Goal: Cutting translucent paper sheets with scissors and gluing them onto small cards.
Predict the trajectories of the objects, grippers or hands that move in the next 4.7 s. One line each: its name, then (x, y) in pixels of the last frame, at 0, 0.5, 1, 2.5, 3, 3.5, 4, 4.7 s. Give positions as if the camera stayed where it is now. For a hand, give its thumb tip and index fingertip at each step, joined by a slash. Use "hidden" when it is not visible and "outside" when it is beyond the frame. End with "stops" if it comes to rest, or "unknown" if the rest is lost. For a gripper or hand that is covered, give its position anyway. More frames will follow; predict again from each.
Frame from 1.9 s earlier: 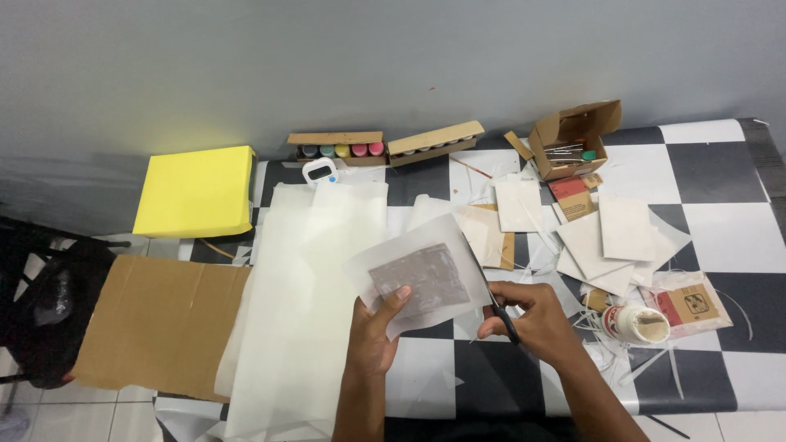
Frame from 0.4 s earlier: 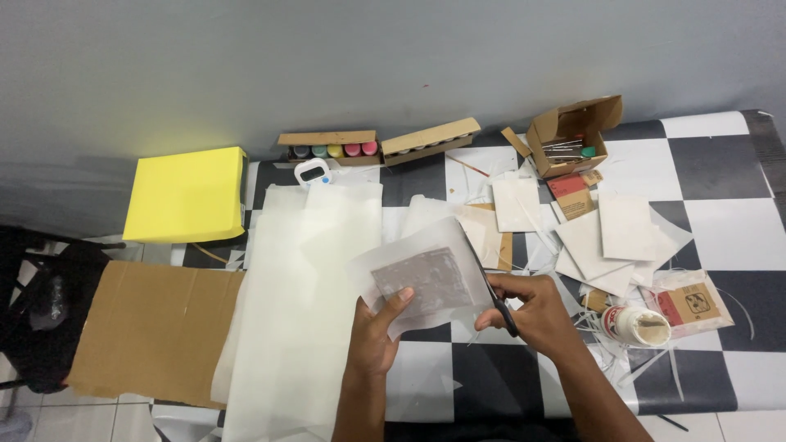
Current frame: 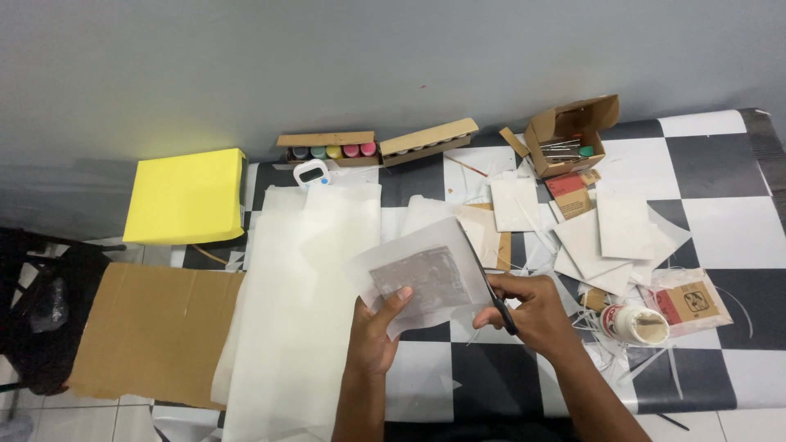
black-handled scissors: (494, 296) (497, 300) (499, 311) (507, 308) (513, 302) (519, 290) (521, 295) hidden
small translucent paper sheet: (420, 268) (420, 273) (419, 283) (434, 301) (433, 305) (418, 287) (406, 278) (452, 305)
red and brown cardboard card: (420, 282) (422, 288) (419, 298) (437, 318) (437, 319) (417, 291) (406, 278) (455, 307)
left hand: (410, 289)/(406, 263) (410, 296)/(402, 263) (410, 306)/(406, 282) (427, 326)/(424, 302) (426, 328)/(425, 304) (409, 301)/(404, 288) (400, 289)/(400, 272) (425, 309)/(435, 290)
right hand: (474, 324)/(470, 288) (474, 332)/(473, 304) (482, 354)/(473, 301) (486, 345)/(486, 315) (490, 333)/(500, 320) (502, 319)/(524, 292) (514, 317)/(521, 281) (473, 309)/(500, 251)

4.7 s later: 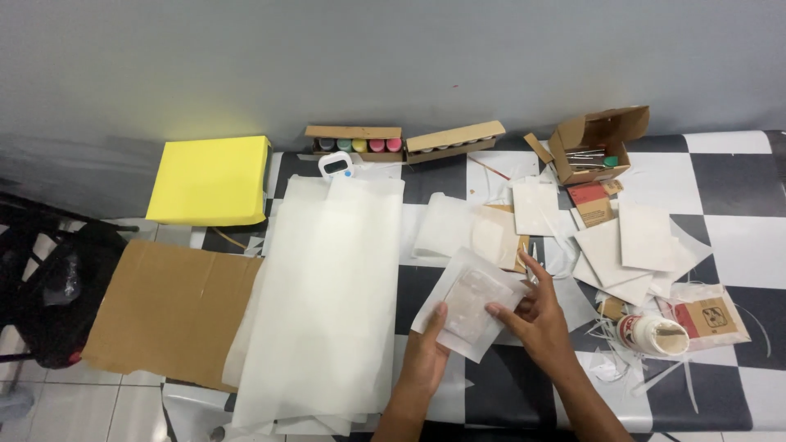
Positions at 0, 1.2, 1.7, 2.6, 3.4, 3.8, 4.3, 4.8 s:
small translucent paper sheet: (469, 303) (470, 301) (432, 292) (453, 293) (463, 307) (464, 308) (464, 304) (472, 278)
red and brown cardboard card: (472, 304) (478, 306) (482, 298) (428, 291) (466, 306) (465, 307) (464, 304) (472, 280)
left hand: (444, 304)/(452, 288) (482, 331)/(494, 295) (414, 324)/(412, 318) (422, 306)/(427, 298) (456, 319)/(452, 296) (446, 317)/(453, 297) (445, 312)/(452, 294) (441, 294)/(430, 257)
right hand: (490, 308)/(519, 254) (506, 296)/(492, 284) (504, 290)/(504, 270) (463, 313)/(473, 285) (479, 317)/(502, 273) (480, 317)/(501, 272) (479, 312)/(501, 264) (487, 282)/(493, 258)

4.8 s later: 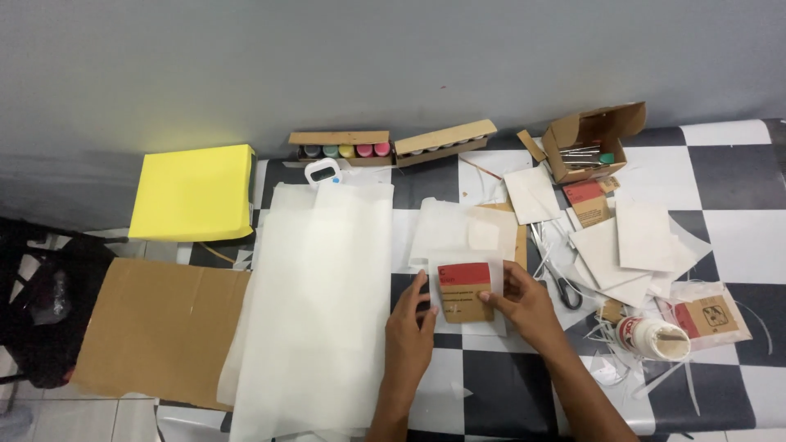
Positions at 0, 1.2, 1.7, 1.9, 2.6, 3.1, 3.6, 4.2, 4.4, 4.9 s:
small translucent paper sheet: (465, 290) (456, 312) (445, 318) (446, 320) (446, 329) (456, 320) (458, 311) stops
red and brown cardboard card: (465, 292) (463, 315) stops
left hand: (434, 309)/(421, 272) (440, 320)/(439, 289) (441, 320)/(434, 296) (440, 321)/(434, 298) (435, 321)/(435, 300) (429, 326)/(437, 303) (429, 328)/(438, 304) (431, 330)/(443, 307) (450, 333)/(445, 309) (449, 334)/(445, 308)
right hand: (481, 295)/(486, 268) (487, 302)/(511, 263) (483, 305)/(502, 268) (478, 304)/(500, 266) (466, 346)/(459, 305) (467, 346)/(463, 304) (467, 347)/(464, 304) (465, 345)/(465, 303) (466, 345)/(464, 303) (508, 329)/(511, 311)

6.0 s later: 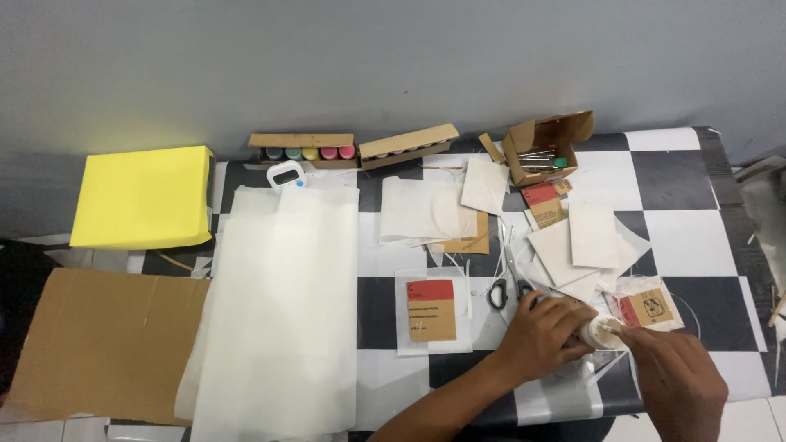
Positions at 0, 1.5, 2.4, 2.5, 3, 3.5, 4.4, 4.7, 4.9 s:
white glue jar: (598, 331) (510, 259) (441, 208) stops
thin glue spatula: (610, 328) (517, 254) (507, 250) (500, 255) (445, 283) (439, 281) (438, 286) stops
left hand: (594, 345)/(592, 314) (514, 276)/(504, 240) (417, 284)/(409, 258) (411, 302)/(407, 279) (414, 314)/(410, 296) stops
right hand: (632, 336)/(626, 333) (525, 255)/(521, 256) (548, 261)/(546, 256) (542, 266)/(540, 262) (476, 287)/(475, 282) (465, 285)/(466, 283) (465, 298)/(464, 292) (465, 307)/(462, 305) (474, 311)/(469, 307)

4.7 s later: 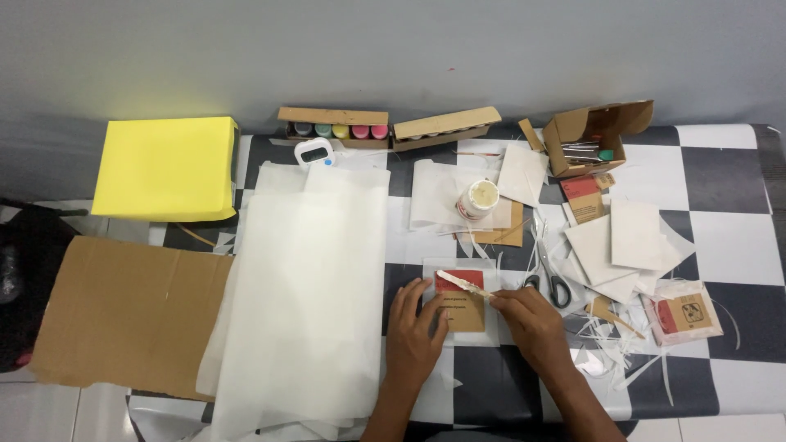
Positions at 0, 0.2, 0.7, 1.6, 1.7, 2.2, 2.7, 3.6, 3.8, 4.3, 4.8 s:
thin glue spatula: (467, 285) (471, 287) (468, 284) (469, 285) (477, 286) (466, 282) (484, 284) (478, 285) (488, 286) (495, 285) (513, 197)
right hand: (499, 304)/(496, 303) (508, 309)/(503, 305) (497, 296)/(496, 297) (500, 298)/(499, 300) (507, 299)/(505, 304) (493, 292)/(492, 297) (514, 298)/(511, 301) (514, 308)/(511, 298) (529, 315)/(518, 299) (534, 308)/(527, 302) (550, 204)/(536, 199)

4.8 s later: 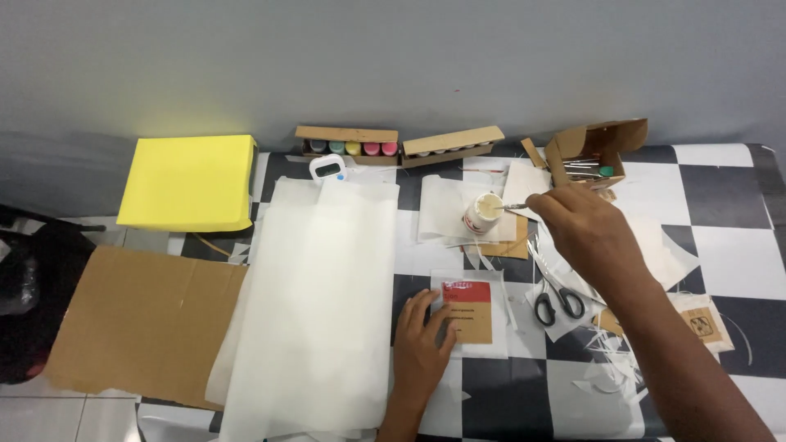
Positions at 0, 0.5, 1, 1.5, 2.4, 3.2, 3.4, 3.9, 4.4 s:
thin glue spatula: (513, 206) (499, 205) (494, 210) (501, 206) (545, 233) (505, 291) (503, 291) (503, 289) (513, 287)
right hand: (548, 212)/(535, 207) (529, 209)/(508, 197) (517, 210)/(504, 208) (528, 202)/(514, 201) (594, 244)/(597, 226) (537, 294)/(532, 293) (535, 296)/(529, 295) (536, 294)/(529, 296) (543, 300)/(543, 297)

